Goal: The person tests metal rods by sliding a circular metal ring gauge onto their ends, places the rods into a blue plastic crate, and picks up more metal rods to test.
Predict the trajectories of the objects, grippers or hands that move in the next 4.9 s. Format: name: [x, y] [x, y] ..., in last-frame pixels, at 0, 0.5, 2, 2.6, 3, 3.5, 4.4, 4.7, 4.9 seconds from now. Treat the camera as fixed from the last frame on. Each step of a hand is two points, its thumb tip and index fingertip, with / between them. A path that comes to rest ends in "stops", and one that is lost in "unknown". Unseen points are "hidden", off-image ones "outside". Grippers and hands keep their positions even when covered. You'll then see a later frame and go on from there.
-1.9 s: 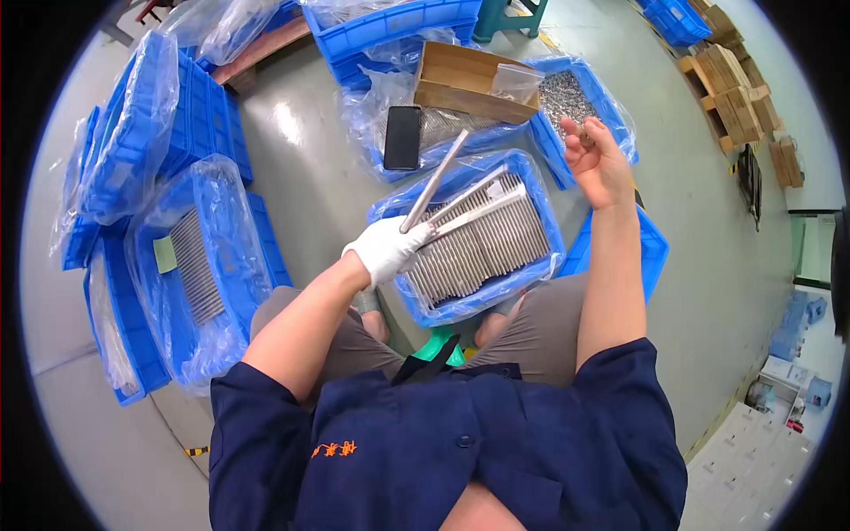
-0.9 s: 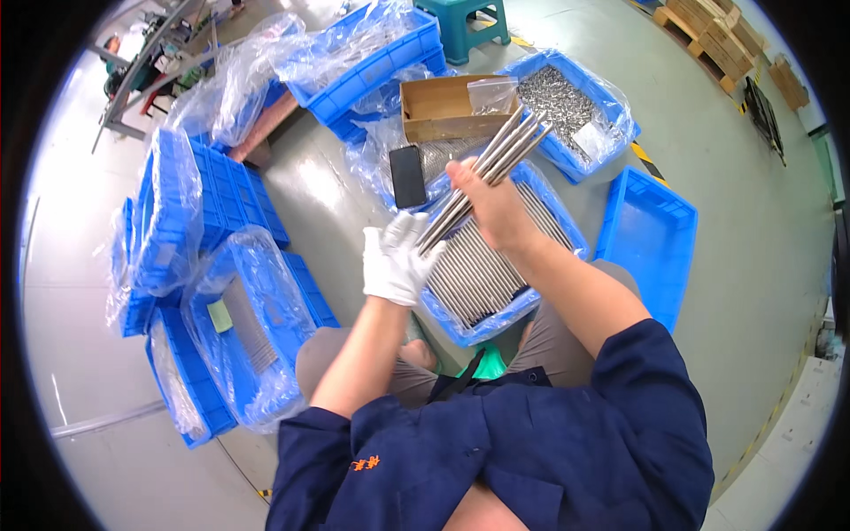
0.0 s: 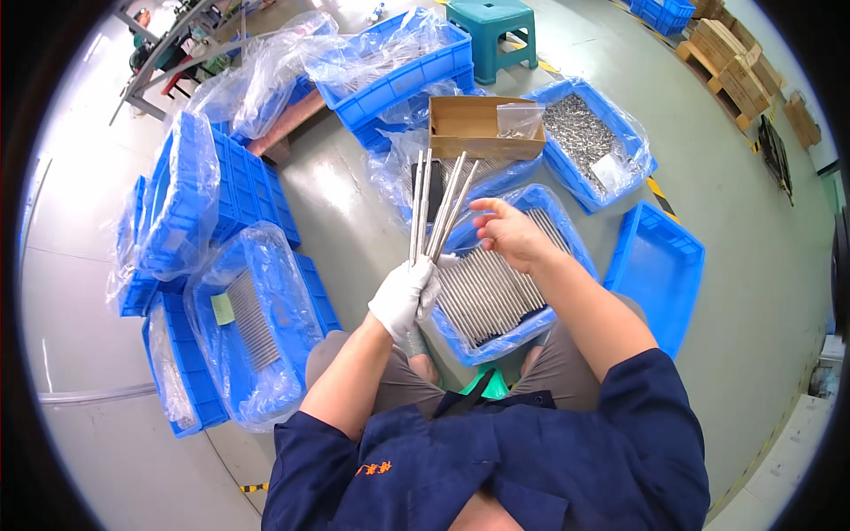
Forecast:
circular metal ring gauge: hidden [512, 170] [516, 183] [471, 232] [537, 162] [498, 204] [514, 188] [502, 205] [495, 213]
bundle of metal rods: [433, 226] [434, 231] [446, 241] [440, 239] [454, 254] [465, 260] [484, 289] [477, 282] [475, 282]
left hand: [431, 257]/[450, 264] [441, 273]/[449, 258] [433, 271]/[435, 278] [432, 268]/[433, 272] [438, 276]/[437, 299] [444, 287]/[438, 308] [454, 307]/[442, 340] [453, 307]/[435, 346] [450, 306]/[450, 335]
right hand: [481, 228]/[470, 206] [510, 174]/[497, 161] [521, 183]/[502, 173] [474, 243]/[461, 227] [536, 169]/[524, 155] [501, 215]/[487, 199] [519, 185]/[500, 177] [504, 211]/[488, 201] [496, 218]/[482, 209]

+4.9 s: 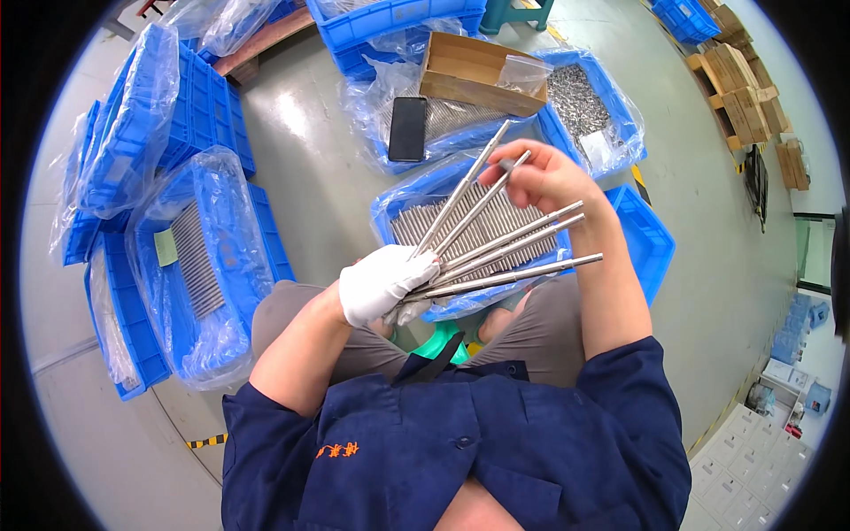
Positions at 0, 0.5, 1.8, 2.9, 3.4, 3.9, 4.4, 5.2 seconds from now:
circular metal ring gauge: [507, 166] [542, 134] [514, 156] [465, 190] [597, 122] [626, 135] hidden hidden
bundle of metal rods: [471, 239] [472, 244] [459, 218] [453, 223] [469, 224] [287, 180] [193, 322] [238, 305]
left hand: [441, 262]/[433, 294] [437, 269]/[424, 284] [445, 240]/[429, 249] [436, 241]/[421, 248] [456, 267]/[458, 283] [348, 254]/[353, 260] [175, 344]/[178, 345] [215, 316]/[218, 313]
right hand: [509, 171]/[492, 157] [552, 130]/[531, 118] [512, 161]/[501, 143] [468, 199]/[459, 180] [609, 114]/[594, 104] [638, 129]/[619, 111] [629, 144]/[619, 137] [633, 161]/[627, 160]

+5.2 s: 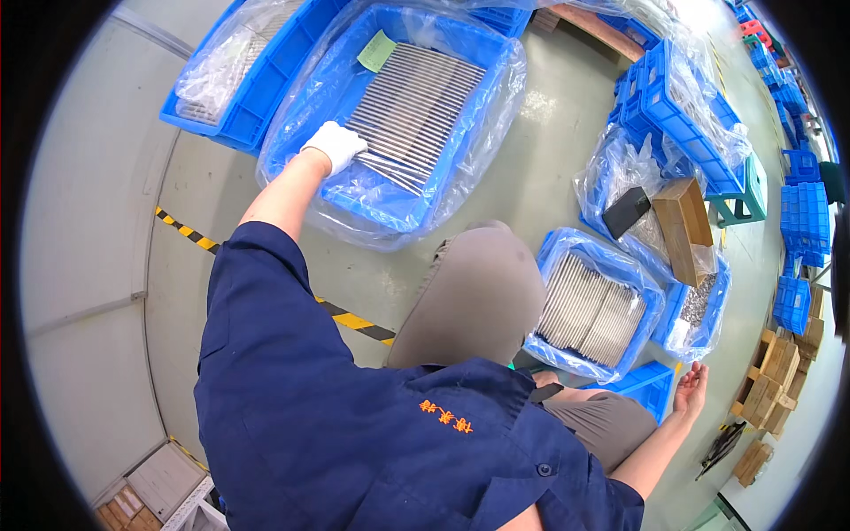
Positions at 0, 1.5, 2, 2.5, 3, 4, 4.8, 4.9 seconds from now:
left hand: [351, 151]/[354, 152] [373, 182]/[379, 175] [349, 189]/[345, 184] [362, 170]/[347, 163] [377, 165]/[374, 160] [341, 138]/[329, 145] [361, 176]/[361, 170] [361, 175]/[361, 168]
right hand: [704, 368]/[701, 363] [704, 349]/[700, 342] stops

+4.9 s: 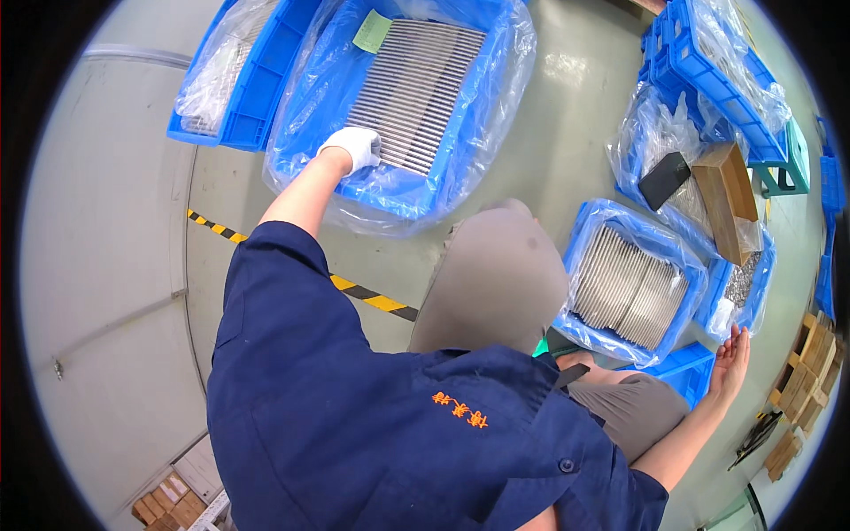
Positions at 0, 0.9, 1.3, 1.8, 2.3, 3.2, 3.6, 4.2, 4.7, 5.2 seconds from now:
circular metal ring gauge: hidden hidden hidden hidden [755, 407] [754, 402] [755, 400] [754, 399] [760, 370] hidden
bundle of metal rods: hidden hidden hidden hidden [630, 294] [630, 301] [631, 302] [616, 301] [671, 274] [719, 278]
left hand: [376, 160]/[376, 153] [402, 186]/[381, 169] [365, 171]/[357, 159] [641, 165]/[653, 144] [637, 278]/[644, 283] [631, 279]/[630, 280] [637, 279]/[641, 282] [619, 278]/[611, 275] [645, 285]/[634, 272] [696, 294]/[676, 297]
right hand: [743, 337]/[743, 326] [742, 338]/[742, 326] [745, 332]/[744, 321] [764, 353]/[764, 336] [759, 417]/[762, 396] [759, 413]/[763, 396] [760, 411]/[763, 394] [758, 409]/[762, 388] [770, 371]/[769, 361] [738, 308]/[735, 283]

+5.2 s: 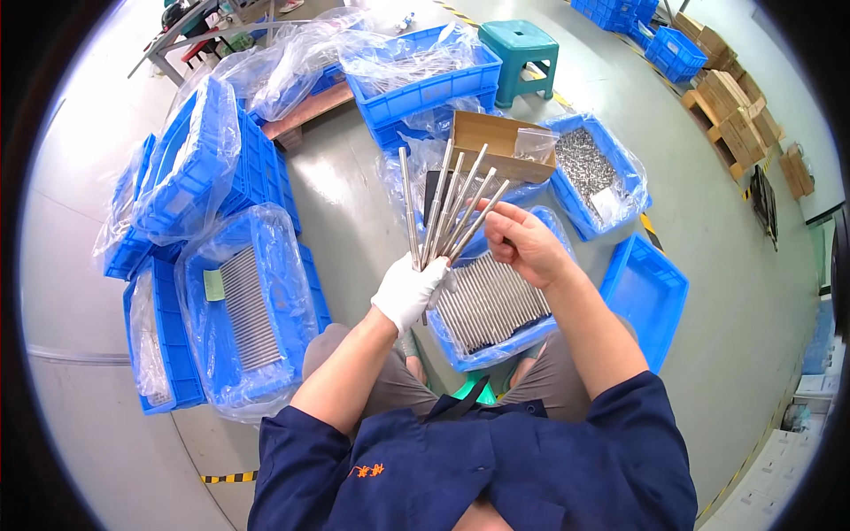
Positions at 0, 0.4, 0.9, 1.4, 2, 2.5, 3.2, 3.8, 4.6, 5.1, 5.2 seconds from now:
bundle of metal rods: [440, 228] [457, 222] [492, 256] [478, 246] [483, 255] [494, 256] [468, 242] [424, 245] [503, 359] [489, 336] [492, 330]
left hand: [448, 256]/[447, 273] [460, 254]/[460, 263] [485, 288]/[481, 304] [474, 269]/[482, 292] [482, 281]/[489, 303] [490, 290]/[482, 310] [473, 269]/[483, 276] [454, 254]/[455, 257] [512, 394]/[526, 381] [504, 363]/[508, 359] [496, 351]/[514, 351]
right hand: [492, 215]/[474, 207] [500, 201]/[486, 210] [523, 202]/[505, 195] [520, 198]/[499, 191] [518, 206]/[492, 209] [541, 181]/[527, 215] [511, 238]/[514, 239] [476, 314]/[476, 294] [481, 286]/[467, 303] [487, 289]/[473, 295] [488, 280]/[482, 293]

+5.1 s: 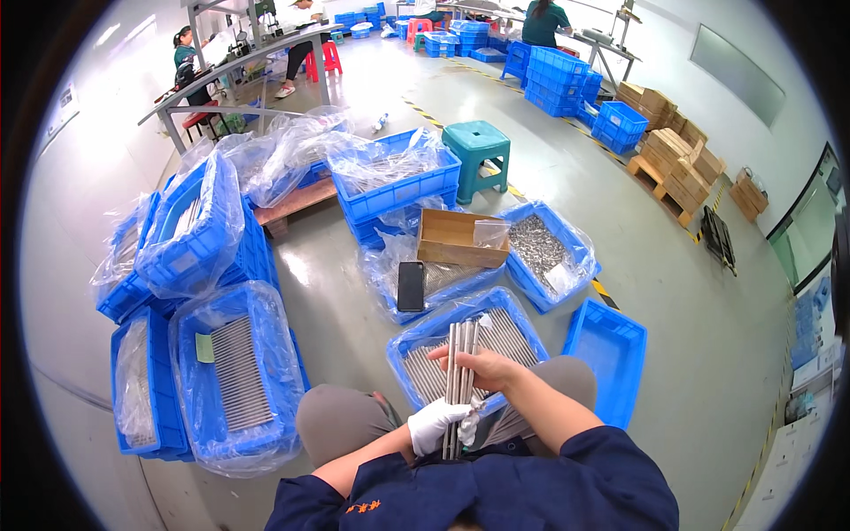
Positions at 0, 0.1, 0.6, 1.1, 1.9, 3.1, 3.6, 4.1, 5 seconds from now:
circular metal ring gauge: hidden hidden [500, 292] [496, 285] [490, 274] hidden [511, 263] [500, 282] [450, 310]
bundle of metal rods: [460, 385] [461, 379] [438, 307] [418, 301] [428, 311] [410, 299] [431, 304] [440, 311] [424, 314]
left hand: [474, 407]/[479, 407] [466, 395]/[483, 397] [442, 331]/[450, 342] [425, 326]/[427, 332] [433, 341]/[438, 337] [424, 335]/[425, 339] [432, 336]/[432, 335] [438, 345]/[434, 345] [426, 340]/[423, 344]
right hand: [456, 349]/[445, 356] [456, 342]/[452, 353] [493, 269]/[484, 274] [477, 300]/[465, 291] [489, 273]/[484, 262] [454, 304]/[445, 287] [512, 268]/[506, 252] [503, 279]/[491, 276] [452, 316]/[446, 306]

